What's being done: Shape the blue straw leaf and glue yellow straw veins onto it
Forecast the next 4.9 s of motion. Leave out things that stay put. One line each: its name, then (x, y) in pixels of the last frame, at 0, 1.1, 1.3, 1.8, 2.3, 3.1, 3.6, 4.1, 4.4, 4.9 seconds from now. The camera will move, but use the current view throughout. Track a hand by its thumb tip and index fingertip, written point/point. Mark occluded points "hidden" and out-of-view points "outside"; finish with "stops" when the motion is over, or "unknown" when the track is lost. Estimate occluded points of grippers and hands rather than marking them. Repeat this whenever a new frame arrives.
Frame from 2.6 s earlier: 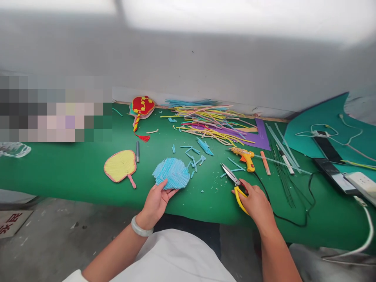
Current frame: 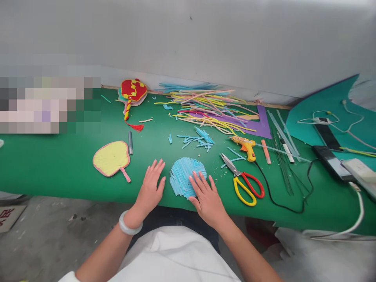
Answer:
left hand: (167, 179)/(168, 165) (171, 188)/(175, 178) (171, 187)/(176, 175) (168, 184)/(172, 171) (168, 183)/(174, 178) (168, 184)/(173, 184) stops
right hand: (188, 198)/(188, 177) (176, 199)/(171, 188) (177, 198)/(172, 188) stops

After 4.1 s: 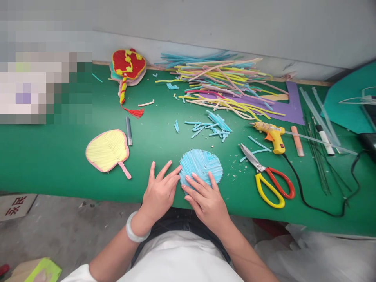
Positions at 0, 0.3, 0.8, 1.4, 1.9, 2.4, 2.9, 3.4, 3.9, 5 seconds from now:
blue straw leaf: (201, 168) (201, 168) (201, 168) (201, 168) (201, 168) (201, 168) (202, 175) (200, 177) (196, 181) (198, 189)
scissors with red and yellow handles: (264, 172) (264, 172) (264, 172) (264, 172) (264, 172) (265, 173) (264, 171) (269, 174) (269, 186) (246, 199)
left hand: (175, 182)/(182, 180) (175, 182)/(182, 181) (176, 183)/(183, 179) (196, 197)/(204, 190) (213, 195)/(216, 174) (212, 191)/(216, 172) (202, 165)/(199, 154) (202, 157)/(197, 154) (208, 167)/(204, 160) (209, 178)/(196, 177)
right hand: (188, 196)/(181, 187) (212, 193)/(209, 180) (218, 187)/(213, 174) (224, 176)/(219, 161) (232, 175)/(226, 161) (280, 184)/(276, 176) (267, 184)/(272, 170) (272, 188)/(276, 173) (256, 188)/(251, 177) (235, 205)/(230, 190)

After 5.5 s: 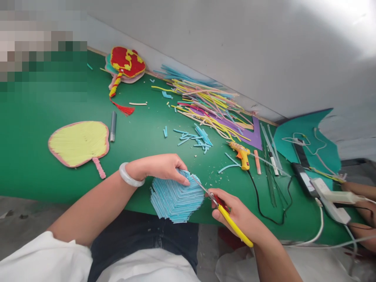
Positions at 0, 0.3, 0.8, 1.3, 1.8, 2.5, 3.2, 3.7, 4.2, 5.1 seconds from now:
blue straw leaf: (177, 197) (175, 198) (176, 197) (179, 193) (182, 194) (192, 168) (186, 171) (185, 176) stops
scissors with red and yellow handles: (218, 204) (217, 204) (217, 203) (226, 192) (218, 177) (233, 159) (236, 186) (230, 193) (228, 191) (228, 190)
left hand: (191, 185)/(180, 185) (189, 186)/(179, 185) (190, 184)/(181, 184) (188, 173)/(186, 171) (190, 176)/(192, 170) (194, 163)/(197, 162) (191, 158)/(194, 157) (191, 163)/(194, 161) stops
right hand: (210, 211)/(205, 198) (210, 211)/(205, 198) (207, 209)/(205, 199) (218, 195)/(215, 192) (203, 182)/(207, 169) (211, 161)/(217, 154) (229, 187)/(219, 177) (223, 193)/(213, 188) stops

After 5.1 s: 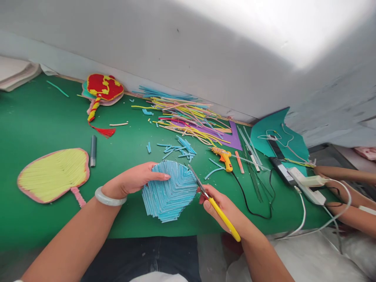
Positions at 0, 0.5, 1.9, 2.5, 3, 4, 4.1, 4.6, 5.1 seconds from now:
blue straw leaf: (170, 191) (170, 190) (169, 189) (169, 192) (169, 194) (169, 194) (169, 194) (171, 176) (169, 172)
scissors with red and yellow handles: (209, 197) (208, 197) (209, 198) (214, 190) (209, 194) (208, 190) (206, 193) (215, 180) (211, 180)
left hand: (171, 178)/(177, 175) (172, 178)/(177, 175) (171, 177)/(176, 176) (171, 179)/(178, 175) (172, 182)/(179, 179) (172, 183)/(178, 181) (172, 183)/(178, 180) (167, 163)/(173, 162) (166, 157)/(171, 158)
right hand: (203, 200)/(197, 196) (200, 199)/(200, 199) (198, 201)/(204, 201) (210, 194)/(205, 194) (202, 201)/(202, 197) (198, 198)/(205, 199) (198, 198)/(204, 197) (210, 182)/(205, 182) (204, 183)/(206, 179)

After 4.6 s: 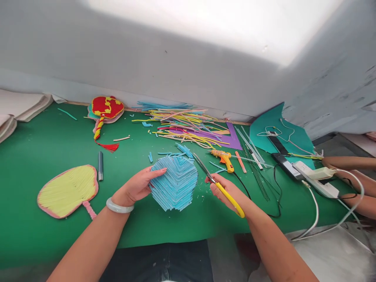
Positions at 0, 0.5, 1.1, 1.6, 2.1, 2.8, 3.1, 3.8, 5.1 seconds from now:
blue straw leaf: (173, 183) (171, 179) (168, 194) (168, 200) stops
left hand: (168, 170)/(174, 168) (166, 164)/(171, 165) (162, 175)/(168, 178) (163, 182)/(168, 183) (153, 192)/(155, 176) (170, 206)/(173, 187) (170, 205)/(174, 186) (155, 230)/(164, 207) (148, 244)/(159, 222)
right hand: (209, 184)/(206, 185) (205, 186)/(208, 182) (212, 195)/(212, 183) (212, 195)/(212, 182) (214, 194)/(213, 182) (168, 207)/(174, 184) (168, 207)/(174, 183) (175, 235)/(181, 204) (179, 226)/(187, 198)

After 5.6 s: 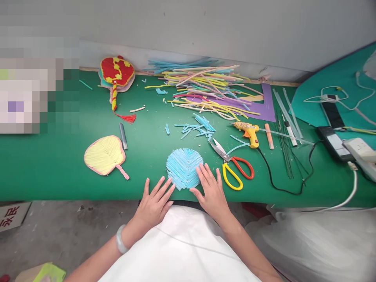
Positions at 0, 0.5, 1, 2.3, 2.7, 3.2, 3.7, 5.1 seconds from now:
blue straw leaf: (184, 168) (184, 168) (184, 168) (182, 171) (210, 153) (187, 168) stops
yellow fan with pink rim and handle: (105, 154) (105, 154) (105, 154) (105, 157) (160, 162) (187, 166) stops
left hand: (170, 199)/(177, 185) (171, 197)/(173, 179) (171, 196)/(174, 178) (92, 157)/(84, 161) (146, 153)/(141, 153) (176, 151)/(176, 157) (180, 152)/(178, 155) (183, 154)/(178, 156)
right hand: (191, 187)/(196, 166) (178, 181)/(176, 164) (187, 177)/(182, 161) (192, 161)/(198, 161) (227, 148)/(233, 146) (196, 151)/(200, 150) (195, 149)/(198, 148) (181, 180)/(182, 160)

